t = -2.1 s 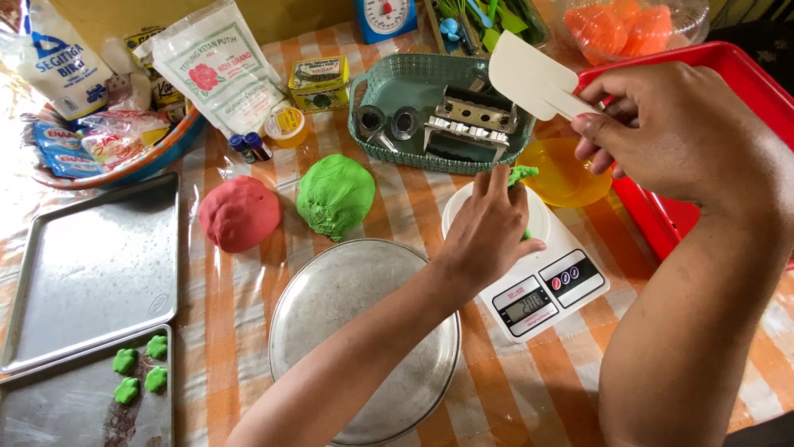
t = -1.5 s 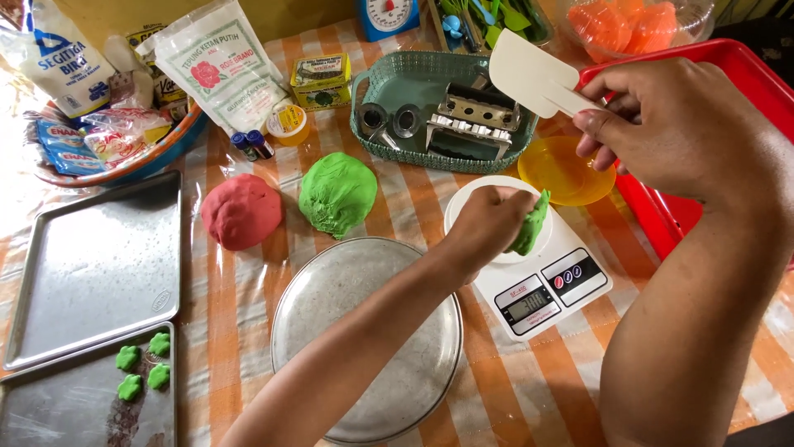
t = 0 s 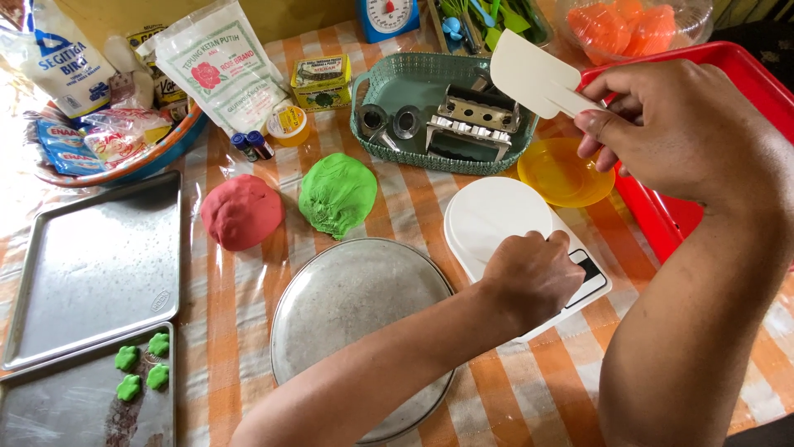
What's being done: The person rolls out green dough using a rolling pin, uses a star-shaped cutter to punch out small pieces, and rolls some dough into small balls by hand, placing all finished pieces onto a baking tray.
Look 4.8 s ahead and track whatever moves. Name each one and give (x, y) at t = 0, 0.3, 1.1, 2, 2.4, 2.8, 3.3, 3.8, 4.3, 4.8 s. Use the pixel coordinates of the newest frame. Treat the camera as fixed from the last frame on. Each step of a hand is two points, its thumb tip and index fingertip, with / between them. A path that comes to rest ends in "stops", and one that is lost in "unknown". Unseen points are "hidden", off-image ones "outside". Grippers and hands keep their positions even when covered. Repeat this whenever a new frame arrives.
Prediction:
white long-handled spatula: (546, 84) (549, 84) (544, 86) (538, 88) (534, 92) (523, 94) (524, 93) (523, 95) (495, 127) (545, 181)
small piece of green dough: hidden hidden hidden (497, 212) (497, 212) (497, 212) (497, 212) (508, 214) (376, 220) (304, 267)
left hand: (554, 279)/(550, 285) (557, 271)/(549, 279) (532, 209)/(522, 187) (412, 192)/(422, 205) (399, 220)/(405, 225) (404, 218)/(410, 225) (420, 210)/(411, 225) (509, 232)/(510, 200) (368, 202)/(404, 180) (340, 237)/(338, 243)
right hand: (583, 116)/(577, 105) (586, 117)/(579, 107) (578, 118)/(575, 107) (576, 119)/(570, 108) (571, 121)/(567, 120) (555, 122)/(554, 135) (553, 125)/(554, 125) (557, 126)/(559, 124) (523, 168)/(529, 157) (585, 197)/(571, 196)

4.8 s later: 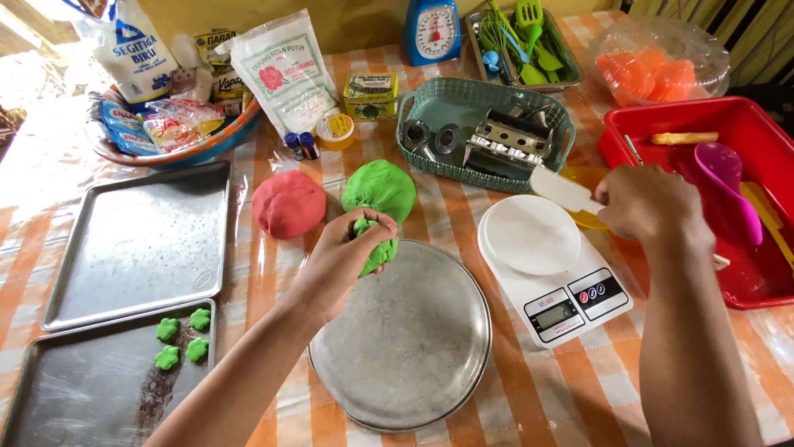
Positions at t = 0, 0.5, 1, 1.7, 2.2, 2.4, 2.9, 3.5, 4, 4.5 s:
white long-handled spatula: (578, 199) (647, 260) (651, 302) stops
small piece of green dough: (375, 245) (386, 244) (396, 249) (363, 240) (379, 230) (413, 226) (389, 230) (365, 235) (406, 229) (370, 234)
left hand: (395, 227)/(392, 233) (404, 230)/(405, 234) (419, 220)/(418, 237) (332, 193)/(343, 153) (345, 191)/(358, 156) (402, 218)/(406, 186) (379, 193)/(392, 167) (342, 176)/(372, 151) (395, 213)/(398, 197) (340, 182)/(366, 169)
right hand: (611, 218)/(598, 216) (666, 272)/(677, 285) (572, 238)/(586, 223) (374, 266)/(353, 208) (389, 247)/(369, 191) (430, 186)/(411, 137) (399, 243)/(381, 179) (391, 282)/(387, 190) (429, 198)/(396, 147) (387, 250)/(383, 193)

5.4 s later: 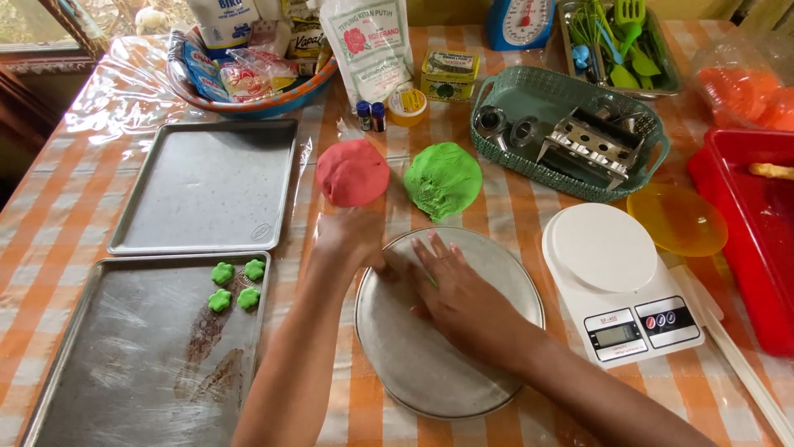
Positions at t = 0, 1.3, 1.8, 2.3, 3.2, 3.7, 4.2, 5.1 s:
small piece of green dough: hidden hidden (437, 287) (432, 282) (439, 261) (456, 260) (436, 282) (430, 273)
left hand: (389, 238)/(365, 232) (378, 275)/(370, 247) (386, 272)/(375, 249) (377, 256)/(376, 244) (369, 244)/(391, 234) (387, 266)/(391, 232) (392, 273)/(395, 231) (373, 250)/(391, 240)
right hand: (412, 306)/(404, 267) (393, 330)/(392, 270) (459, 317)/(424, 293) (428, 332)/(404, 313) (465, 288)/(422, 259) (449, 287)/(439, 236) (466, 314)/(433, 289) (425, 303)/(400, 273)

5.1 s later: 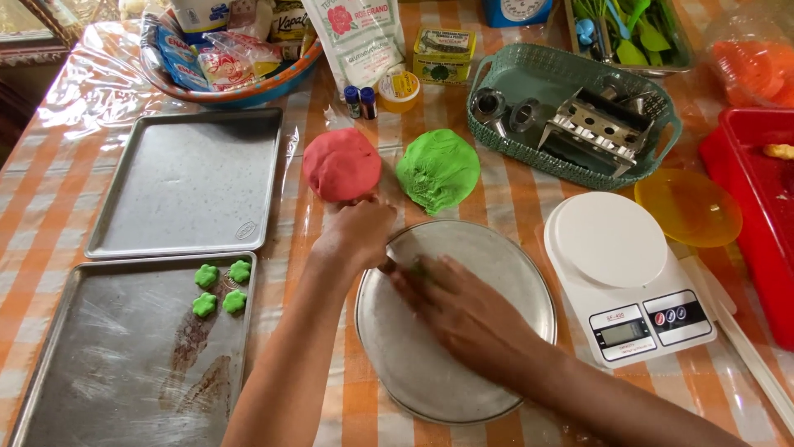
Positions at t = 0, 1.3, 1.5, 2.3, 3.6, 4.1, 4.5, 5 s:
small piece of green dough: (424, 272) (450, 256) (444, 270) (461, 288) (463, 237) (423, 184) (440, 176) (460, 174)
left hand: (366, 245)/(385, 234) (387, 257)/(382, 238) (361, 240)/(380, 239) (366, 243)/(381, 235) (383, 242)/(386, 229) (433, 146)/(448, 173) (378, 139)/(439, 147) (377, 150)/(449, 137)
right hand: (420, 304)/(392, 273) (455, 314)/(428, 286) (440, 304)/(420, 251) (449, 312)/(439, 278) (471, 230)/(465, 213) (631, 151)/(630, 146) (662, 170)/(672, 185) (411, 294)/(413, 223)

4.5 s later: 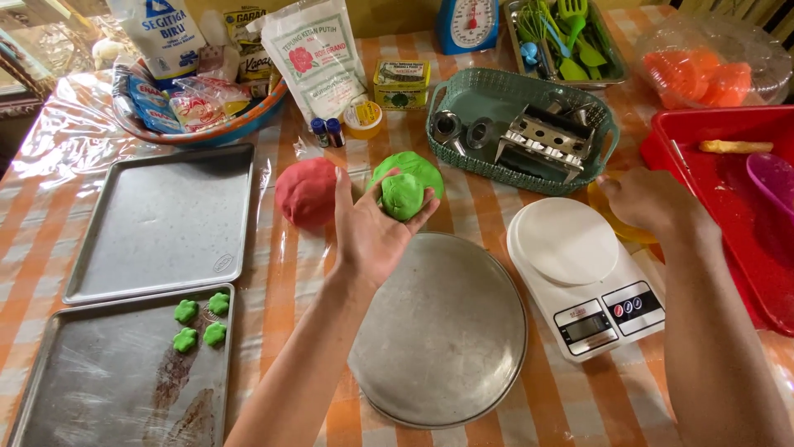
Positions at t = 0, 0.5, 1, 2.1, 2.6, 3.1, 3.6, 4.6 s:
small piece of green dough: (401, 196) (416, 193) (386, 188) (375, 184) (380, 186) (384, 207) (403, 233) (394, 219)
left hand: (339, 167)/(398, 169) (336, 178)/(405, 160) (316, 175)/(378, 156) (311, 170)/(370, 152) (316, 168)/(376, 153) (338, 171)/(397, 177) (346, 174)/(392, 143) (373, 184)/(378, 150)
right hand: (602, 175)/(615, 187) (376, 308)/(373, 242) (513, 194)/(522, 202) (406, 419)/(411, 339) (396, 376)/(399, 301) (437, 246)/(425, 221) (385, 220)/(371, 195) (424, 199)/(417, 146)

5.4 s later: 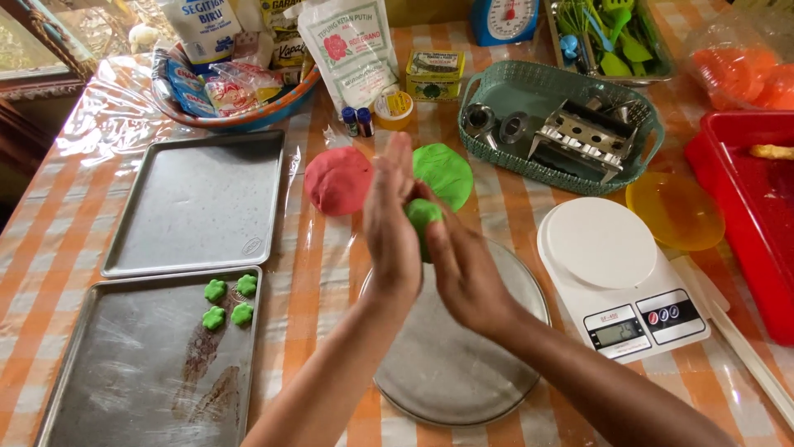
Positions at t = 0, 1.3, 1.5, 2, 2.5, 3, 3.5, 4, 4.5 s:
small piece of green dough: (423, 223) (456, 222) (438, 223) (438, 228) (461, 241) (470, 233) (441, 240) (438, 241) (468, 236)
left hand: (382, 164)/(399, 136) (433, 182)/(462, 171) (428, 186)/(443, 156) (399, 181)/(425, 161) (417, 189)/(439, 166) (445, 210)/(470, 185) (445, 198)/(458, 163) (406, 165)/(442, 147) (454, 192)/(484, 162)
right hand: (434, 226)/(417, 182) (477, 204)/(456, 154) (441, 245)/(444, 172) (451, 234)/(440, 173) (475, 205)/(444, 153) (496, 197)/(465, 136) (450, 263)/(427, 178) (456, 254)/(429, 180) (479, 220)/(468, 126)

